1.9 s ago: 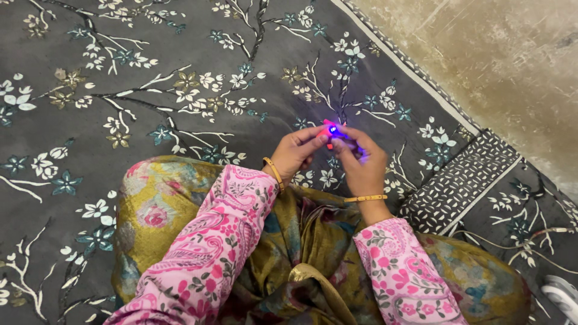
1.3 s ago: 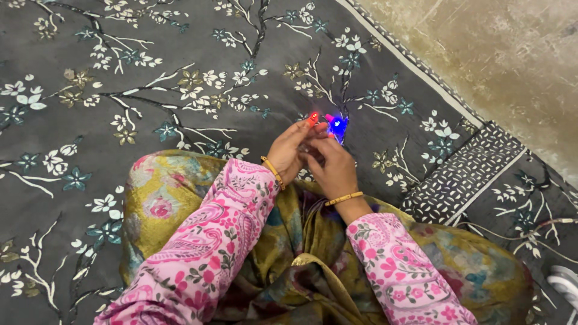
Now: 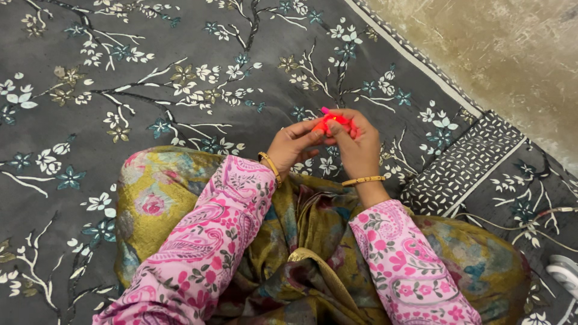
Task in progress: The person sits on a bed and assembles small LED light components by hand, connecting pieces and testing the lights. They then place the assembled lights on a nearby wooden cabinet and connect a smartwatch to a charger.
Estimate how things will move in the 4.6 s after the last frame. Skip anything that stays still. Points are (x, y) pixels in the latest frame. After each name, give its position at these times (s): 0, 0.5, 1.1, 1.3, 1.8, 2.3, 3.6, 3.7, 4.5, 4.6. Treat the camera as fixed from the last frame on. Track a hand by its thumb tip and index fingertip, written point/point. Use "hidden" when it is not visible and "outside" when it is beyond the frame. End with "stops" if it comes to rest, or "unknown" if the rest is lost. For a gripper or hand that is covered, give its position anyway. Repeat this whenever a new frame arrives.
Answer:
orange LED finger light: (329, 126) (327, 126) (334, 133) (338, 134) (342, 141) (340, 140) (340, 140) (339, 135) stops
left hand: (317, 131)/(324, 123) (320, 132)/(325, 121) (326, 137)/(332, 126) (329, 140)/(336, 131) (333, 140)/(338, 151) (331, 136)/(335, 152) (333, 144)/(334, 133) (332, 142)/(334, 132) stops
right hand: (332, 121)/(330, 112) (338, 122)/(337, 113) (344, 134)/(341, 122) (347, 138)/(344, 125) (353, 141)/(347, 130) (352, 145)/(347, 133) (352, 135)/(348, 128) (349, 141)/(350, 125) (350, 136)/(345, 128) (351, 133)/(346, 130)

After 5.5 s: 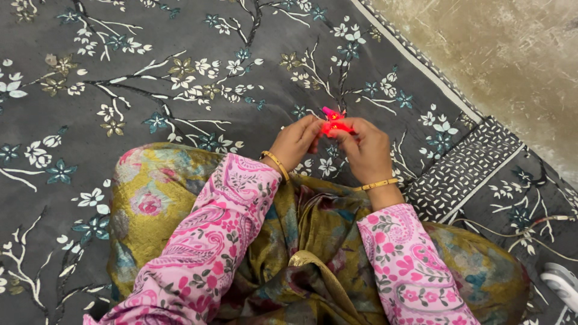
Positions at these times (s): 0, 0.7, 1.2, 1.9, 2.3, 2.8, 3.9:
pink LED finger light: (332, 114) (332, 114) (332, 114) (332, 114) (332, 114) (332, 114) (349, 95)
left hand: (320, 123)/(323, 132) (322, 114)/(316, 143) (322, 115)/(313, 134) (286, 131)/(290, 119) (286, 133)/(288, 124) (287, 124)/(284, 121) (295, 115)/(295, 119)
right hand: (336, 129)/(335, 124) (328, 133)/(337, 137) (336, 127)/(331, 152) (348, 126)/(348, 129) (342, 133)/(343, 130) (322, 130)/(335, 118) (330, 108)/(333, 110)

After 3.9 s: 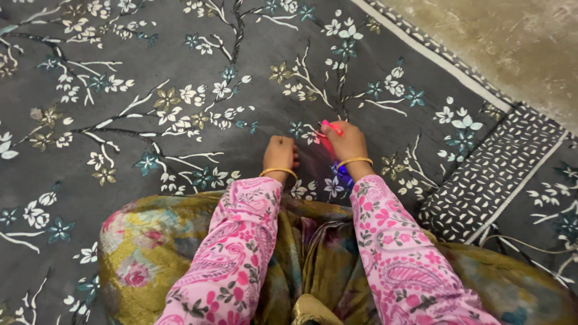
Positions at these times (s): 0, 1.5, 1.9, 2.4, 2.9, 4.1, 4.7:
pink LED finger light: (331, 127) hidden hidden hidden outside outside outside
left hand: (290, 138)/(291, 142) outside outside unknown

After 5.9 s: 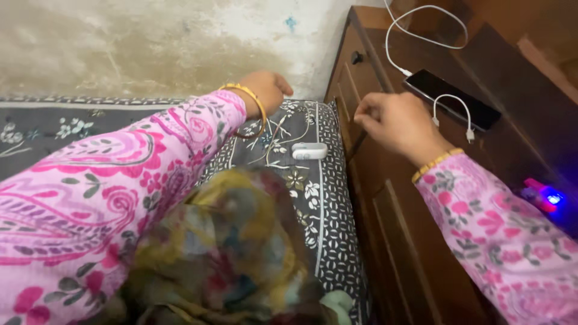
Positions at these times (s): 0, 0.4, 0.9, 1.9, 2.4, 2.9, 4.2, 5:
white and grey oval case: (309, 151) (309, 151) (314, 146) (350, 57) (334, 29) (356, 13) (381, 9) (368, 32)
left hand: (277, 96)/(289, 95) (286, 132)/(292, 131) (310, 160)/(308, 146) (347, 79)/(343, 67) (338, 48)/(336, 28) (357, 36)/(364, 17) (378, 31)/(389, 14) (364, 47)/(374, 40)
right hand: (362, 121)/(364, 115) (366, 123)/(367, 119) (364, 118)/(363, 111) (377, 121)/(375, 114) (377, 148)/(366, 131) (371, 110)/(373, 105) (375, 58)/(375, 50) outside

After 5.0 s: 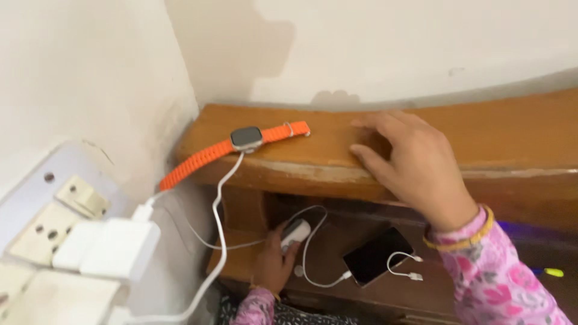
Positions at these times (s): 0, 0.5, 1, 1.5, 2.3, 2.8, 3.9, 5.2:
white and grey oval case: (294, 235) (333, 237) (356, 276) (356, 276) (356, 276) (356, 276) (356, 276) hidden
smartwatch with orange strap: (246, 137) (246, 137) (246, 137) (246, 137) (246, 137) (269, 101) (295, 122) outside
white watch charging puck with cable: (247, 150) (247, 150) (247, 150) (247, 150) (247, 150) (247, 150) (274, 127) outside
left hand: (296, 243)/(284, 224) (321, 240)/(310, 216) (299, 247)/(302, 229) (435, 149)/(439, 120) (353, 176)/(345, 142) (321, 184)/(320, 134) (278, 148)/(278, 134) outside
right hand: (358, 148)/(362, 124) (395, 87)/(394, 82) (420, 121)/(400, 108) (425, 113)/(403, 97) (296, 112)/(282, 71) (275, 109)/(264, 77) (312, 144)/(291, 87) outside

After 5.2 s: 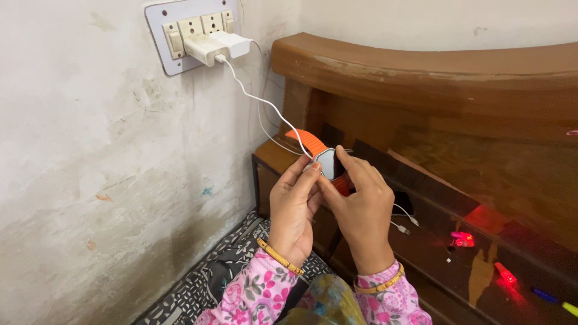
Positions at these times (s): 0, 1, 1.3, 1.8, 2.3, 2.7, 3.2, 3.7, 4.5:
smartwatch with orange strap: (328, 164) (329, 164) (336, 158) (340, 159) (335, 162) (326, 156) (321, 153) (322, 155) (321, 159)
white watch charging puck with cable: (316, 163) (319, 167) (330, 159) (330, 165) (325, 163) (324, 160) (321, 156) (319, 156) (315, 159)
left hand: (314, 166)/(316, 154) (309, 160)/(318, 155) (319, 158)/(328, 153) (317, 158)/(326, 156) (320, 158)/(324, 153) (321, 157)/(325, 152) (317, 157)/(323, 151) (315, 160)/(322, 151) (312, 156)/(318, 154)
right hand: (321, 175)/(341, 147) (322, 176)/(345, 146) (339, 170)/(347, 148) (351, 163)/(349, 150) (357, 155)/(345, 159) (347, 155)/(341, 153) (331, 162)/(341, 150) (323, 164)/(338, 151) (320, 165)/(337, 150)

